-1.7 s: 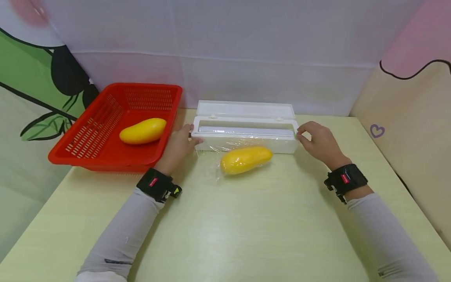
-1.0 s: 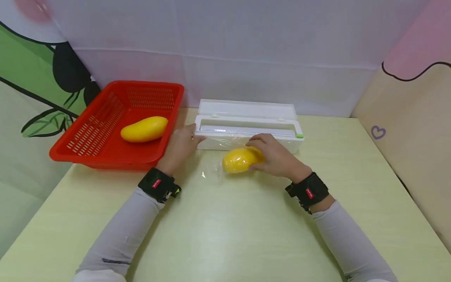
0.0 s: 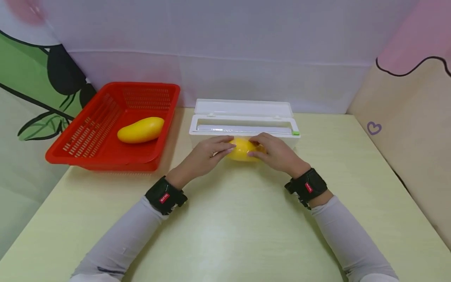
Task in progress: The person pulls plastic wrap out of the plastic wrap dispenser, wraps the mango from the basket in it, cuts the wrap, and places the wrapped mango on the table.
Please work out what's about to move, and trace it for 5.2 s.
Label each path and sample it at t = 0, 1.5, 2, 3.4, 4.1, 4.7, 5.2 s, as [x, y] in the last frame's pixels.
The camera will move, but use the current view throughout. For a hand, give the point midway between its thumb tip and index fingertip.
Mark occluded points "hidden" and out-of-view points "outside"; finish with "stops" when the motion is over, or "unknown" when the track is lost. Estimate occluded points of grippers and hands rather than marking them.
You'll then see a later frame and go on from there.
left hand: [227, 150] [227, 153] [225, 147] [211, 128] [210, 127] [214, 131] [227, 146]
right hand: [242, 148] [250, 139] [251, 135] [259, 125] [260, 123] stops

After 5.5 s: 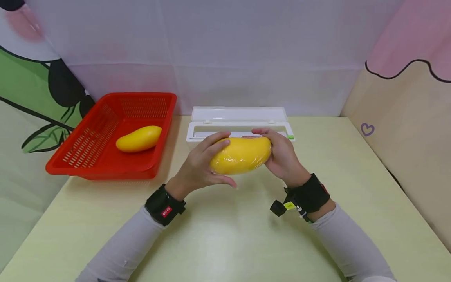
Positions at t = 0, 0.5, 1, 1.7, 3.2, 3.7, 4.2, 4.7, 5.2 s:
yellow mango in plastic wrap: [240, 155] [240, 154] [241, 154] [236, 156] [304, 131] [321, 140] [321, 147] [319, 148] [323, 149]
left hand: [227, 162] [225, 160] [225, 159] [226, 159] [225, 157] [222, 157] [218, 148] [203, 134] [195, 125]
right hand: [251, 130] [247, 132] [249, 133] [235, 151] [295, 132] [315, 137] [315, 143] [313, 144] [306, 131]

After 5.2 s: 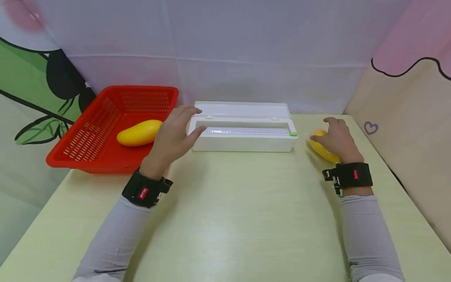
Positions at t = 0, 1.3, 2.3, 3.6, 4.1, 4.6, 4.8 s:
left hand: [197, 121] [202, 131] [198, 133] [194, 126] [194, 124] stops
right hand: [310, 129] [272, 133] [272, 133] [274, 126] [275, 123] stops

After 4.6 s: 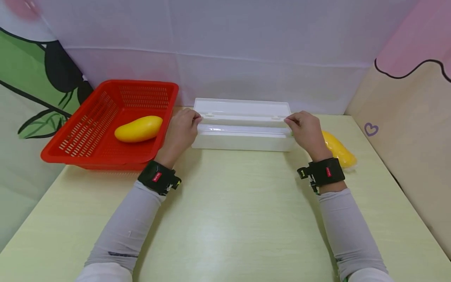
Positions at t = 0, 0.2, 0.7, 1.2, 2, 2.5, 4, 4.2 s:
left hand: [195, 119] [196, 119] [195, 118] [195, 115] [193, 112] [191, 109] [186, 102] [186, 101]
right hand: [279, 121] [279, 121] [280, 124] [282, 124] [285, 119] [288, 114] [294, 105] [294, 104]

